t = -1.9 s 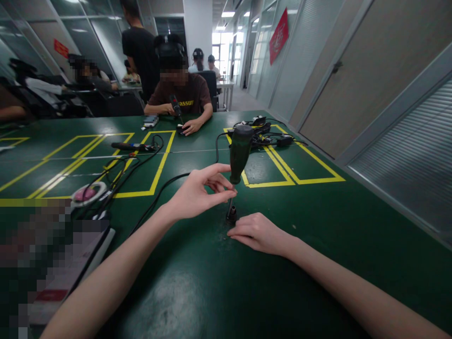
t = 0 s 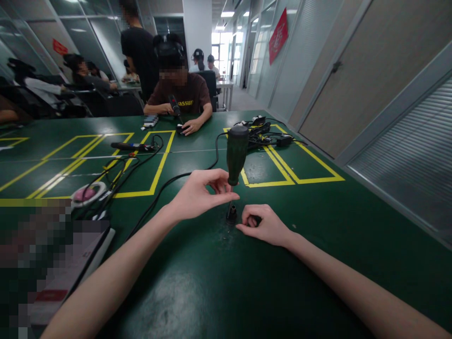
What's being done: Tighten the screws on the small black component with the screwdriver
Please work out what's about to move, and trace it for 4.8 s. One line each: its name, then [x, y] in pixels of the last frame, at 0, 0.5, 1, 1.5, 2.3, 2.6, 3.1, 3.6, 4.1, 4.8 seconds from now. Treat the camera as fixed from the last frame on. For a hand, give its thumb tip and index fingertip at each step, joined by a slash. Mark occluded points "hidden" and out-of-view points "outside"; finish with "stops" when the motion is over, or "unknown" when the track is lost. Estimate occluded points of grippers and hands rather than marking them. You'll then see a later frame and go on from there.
left hand: [239, 198]/[232, 191] [235, 193]/[238, 175] [238, 194]/[236, 174] [243, 195]/[235, 175] [240, 195]/[236, 173] [237, 193]/[237, 175] [238, 192]/[236, 172] [239, 195]/[235, 175] [240, 196]/[230, 179] [239, 194]/[231, 178]
right hand: [236, 227]/[245, 228] [234, 222]/[230, 214] stops

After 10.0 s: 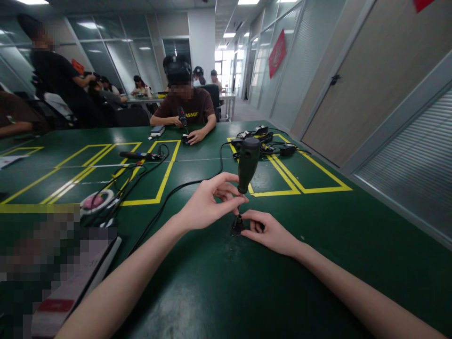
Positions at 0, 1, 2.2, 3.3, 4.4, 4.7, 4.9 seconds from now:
small black component: [237, 225] [238, 224] [239, 227] [238, 224] [233, 217] stops
left hand: [246, 202]/[242, 187] [252, 205]/[232, 201] [258, 208]/[236, 202] [231, 237]/[247, 225] [238, 233]/[238, 221] stops
right hand: [240, 232]/[236, 225] [247, 228]/[236, 224] [252, 207]/[249, 200] [242, 191]/[232, 188] [239, 187]/[239, 163] [239, 190]/[243, 158] [240, 188]/[243, 170]

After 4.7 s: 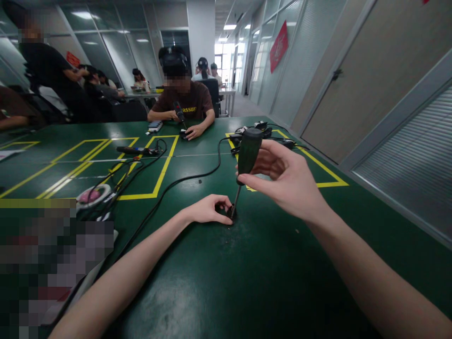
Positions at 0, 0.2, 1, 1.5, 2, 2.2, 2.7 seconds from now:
right hand: [232, 182]/[238, 151] [234, 180]/[237, 163] [241, 175]/[246, 140] [236, 175]/[253, 135] [245, 169]/[259, 119] [242, 170]/[248, 131] [246, 167]/[248, 126]

